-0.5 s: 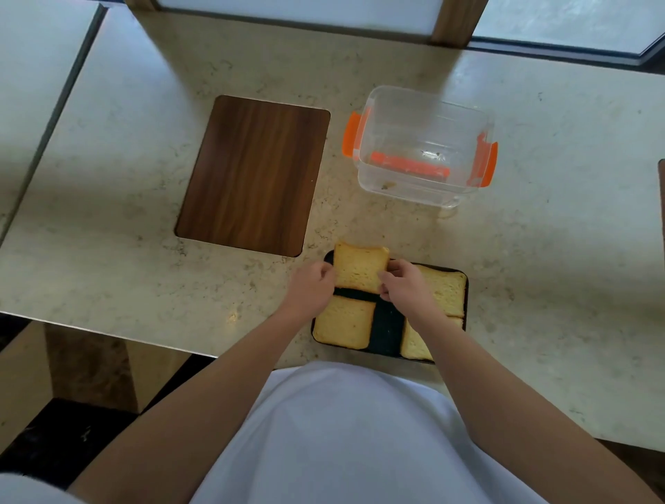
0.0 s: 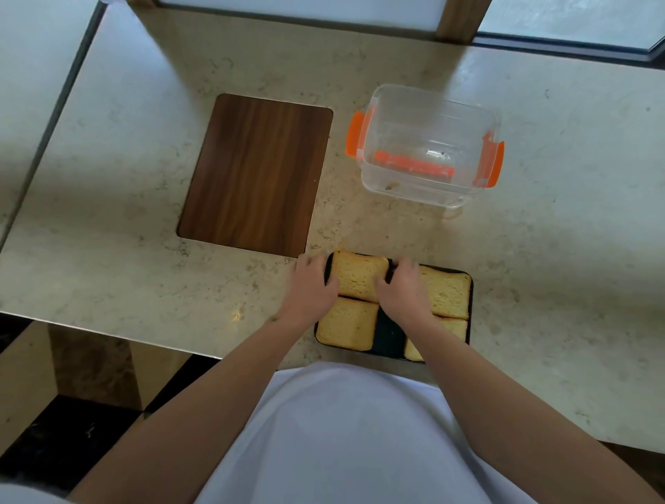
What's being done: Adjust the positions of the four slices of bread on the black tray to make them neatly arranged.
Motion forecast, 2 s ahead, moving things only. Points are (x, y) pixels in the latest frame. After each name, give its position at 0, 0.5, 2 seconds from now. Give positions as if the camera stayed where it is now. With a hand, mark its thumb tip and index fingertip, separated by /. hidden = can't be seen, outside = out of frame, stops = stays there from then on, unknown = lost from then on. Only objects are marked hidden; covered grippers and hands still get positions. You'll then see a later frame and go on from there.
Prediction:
left hand: (332, 274)/(327, 255) (335, 263)/(339, 247) (350, 306)/(352, 275)
right hand: (380, 273)/(394, 262) (382, 272)/(381, 253) (380, 303)/(375, 268)

